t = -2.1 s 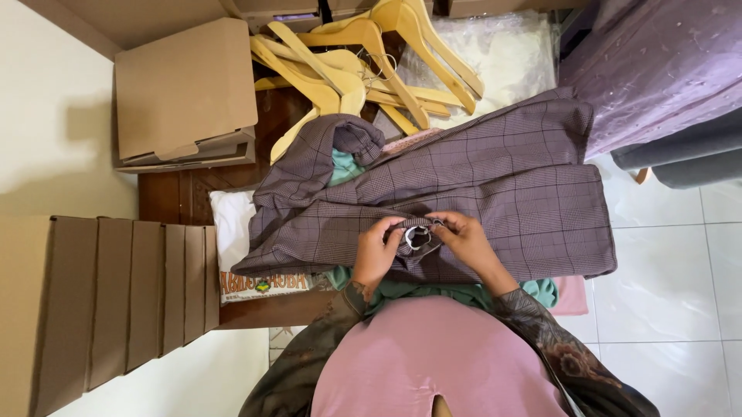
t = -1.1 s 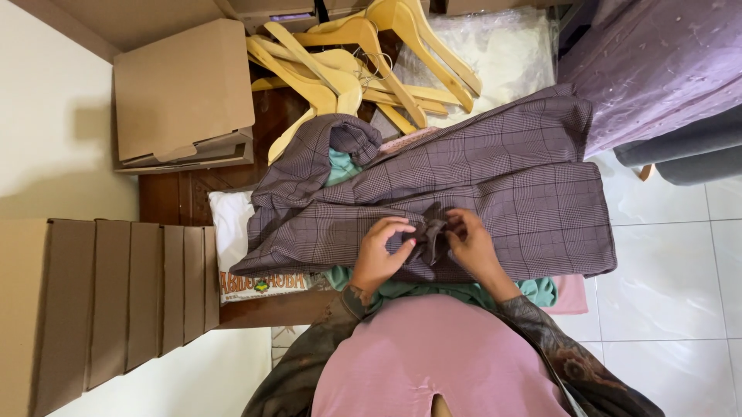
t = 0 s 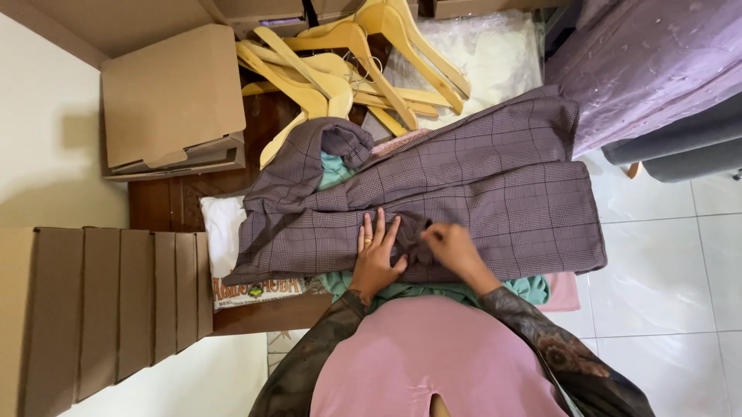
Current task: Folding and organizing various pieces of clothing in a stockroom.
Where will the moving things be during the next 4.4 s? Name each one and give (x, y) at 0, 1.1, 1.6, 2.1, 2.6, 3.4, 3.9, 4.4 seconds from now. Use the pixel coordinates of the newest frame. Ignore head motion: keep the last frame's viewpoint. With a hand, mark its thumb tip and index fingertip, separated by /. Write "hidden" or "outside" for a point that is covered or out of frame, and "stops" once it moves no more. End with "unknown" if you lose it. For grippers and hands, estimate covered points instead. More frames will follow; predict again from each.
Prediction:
purple plaid dress: (412, 208) (420, 204) (413, 206) (413, 220) (402, 226) (401, 222) (389, 225) (350, 217)
left hand: (405, 257)/(397, 217) (385, 215)/(386, 194) (384, 190)/(384, 159) (369, 224)/(385, 209) (379, 228)/(380, 218) (373, 228)/(369, 213) (330, 244)/(329, 233) (290, 250)/(283, 233)
right hand: (422, 234)/(427, 231) (488, 177)/(488, 170) (527, 117)/(512, 97) (573, 242)/(571, 228) (569, 177)/(583, 176) (514, 211)/(534, 192) (406, 168)/(404, 156) (304, 101)/(301, 106)

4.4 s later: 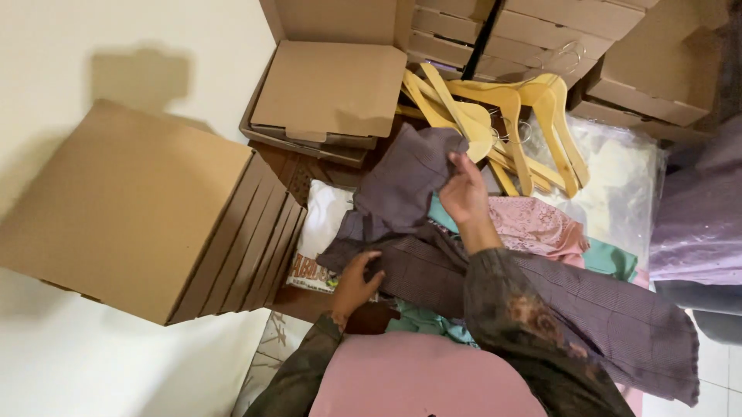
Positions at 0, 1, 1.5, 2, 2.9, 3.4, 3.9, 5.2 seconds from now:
purple plaid dress: (452, 269) (479, 285) (464, 273) (475, 269) (497, 284) (523, 283) (537, 280) (520, 279)
left hand: (380, 272)/(380, 254) (369, 214)/(368, 201) (358, 211)/(362, 199) (346, 205)/(345, 201) (350, 212)/(355, 219) (468, 291)/(482, 285) (477, 288)/(492, 250) (487, 288)/(470, 238)
right hand: (462, 157)/(452, 157) (381, 307)/(356, 296) (501, 251)/(485, 231) (553, 222)/(555, 207) (494, 292)/(495, 289) (511, 319)/(525, 306) (532, 305)/(548, 297) (500, 295)/(498, 295)

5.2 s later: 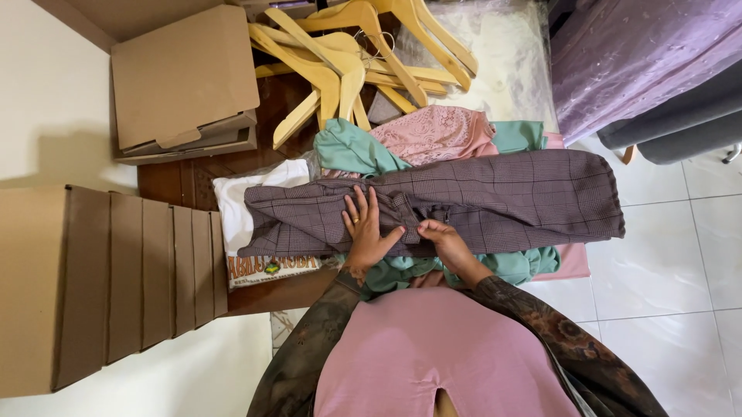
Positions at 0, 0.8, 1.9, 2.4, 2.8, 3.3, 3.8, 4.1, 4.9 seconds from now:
purple plaid dress: (431, 206) (425, 209) (427, 207) (425, 202) (423, 206) (419, 206) (429, 202) (425, 198) (333, 208)
left hand: (404, 229)/(369, 189) (404, 234)/(364, 190) (400, 232)/(362, 188) (389, 233)/(356, 186) (388, 232)/(357, 186) (388, 229)/(360, 182) (471, 226)/(482, 181) (465, 234)/(480, 201) (237, 213)/(280, 197)
right hand: (422, 228)/(419, 230) (418, 230)/(414, 230) (413, 228)/(409, 231) (403, 218)/(400, 212) (401, 201)/(390, 198) (523, 188)/(524, 178) (581, 205)/(577, 216) (594, 196)/(604, 193) (279, 281)/(262, 261)

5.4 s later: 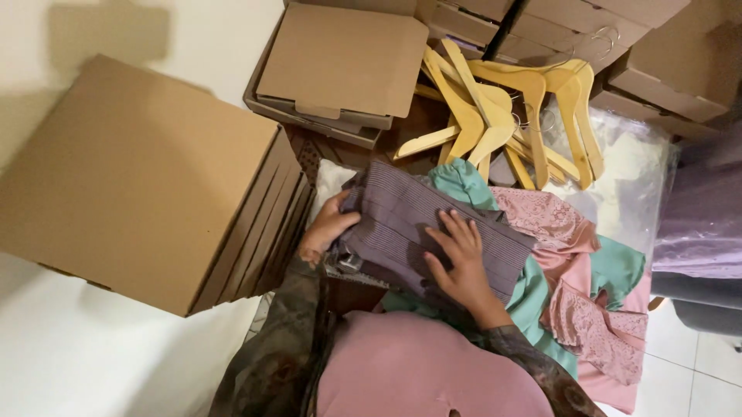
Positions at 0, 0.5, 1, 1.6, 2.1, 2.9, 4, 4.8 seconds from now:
purple plaid dress: (427, 241) (410, 234) (419, 240) (419, 237) (427, 241) (490, 257) (473, 249) (494, 219)
left hand: (363, 213)/(366, 189) (393, 222)/(395, 200) (390, 225)/(383, 193) (389, 218)/(377, 187) (394, 223)/(378, 190) (450, 178)/(456, 177) (397, 270)/(434, 259) (451, 258)/(449, 227)
right hand: (430, 253)/(431, 232) (397, 256)/(397, 226) (487, 229)/(493, 228) (495, 220)/(509, 218) (492, 257)/(493, 248) (466, 329)/(464, 308) (517, 326)/(487, 307) (546, 220)/(536, 212)

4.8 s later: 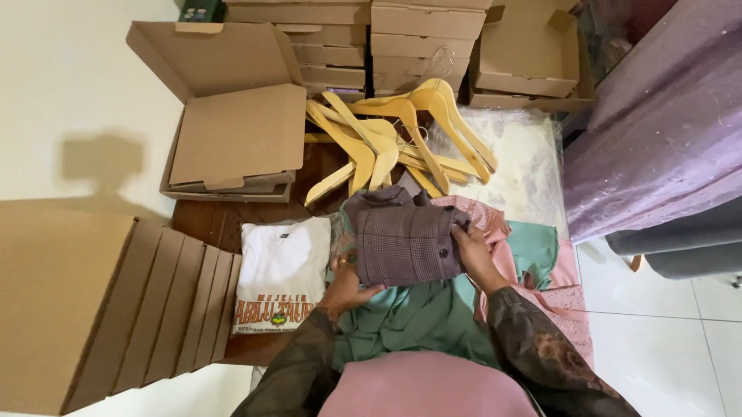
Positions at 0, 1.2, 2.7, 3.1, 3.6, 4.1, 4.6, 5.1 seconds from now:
purple plaid dress: (408, 241) (398, 212) (283, 276) stops
mint green garment: (417, 315) (417, 315) (417, 315) (417, 315) (443, 319) (508, 318) outside (529, 357)
left hand: (384, 289)/(377, 260) (384, 231)/(376, 228) (291, 291)/(264, 267) (315, 302)/(298, 276) (416, 324)/(416, 290) (413, 300)/(413, 290) (425, 293)/(411, 237) (430, 274)/(428, 259)
right hand: (453, 227)/(445, 222) (412, 259)/(400, 226) (312, 264)/(329, 247) (369, 271)/(372, 258) (493, 291)/(509, 283) (436, 333)/(445, 282) (467, 249)/(463, 238) (544, 229)/(495, 218)

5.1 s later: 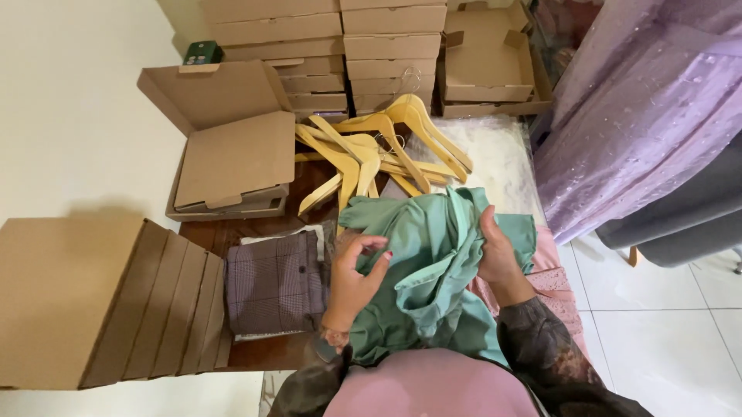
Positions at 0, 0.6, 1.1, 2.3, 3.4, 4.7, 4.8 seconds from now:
mint green garment: (423, 264) (410, 264) (409, 252) (413, 245) (410, 254) (363, 240) (363, 246)
left hand: (391, 255)/(388, 242) (428, 265)/(425, 264) (420, 260)/(414, 258) (432, 258)/(419, 225) (375, 273)/(355, 244) (345, 222)/(350, 206) (336, 213)/(341, 199)
right hand: (491, 206)/(449, 203) (432, 247)/(449, 260) (430, 272)/(439, 258) (438, 268)/(439, 262) (429, 300)/(434, 288) (408, 263)/(419, 212) (402, 258)/(409, 217)

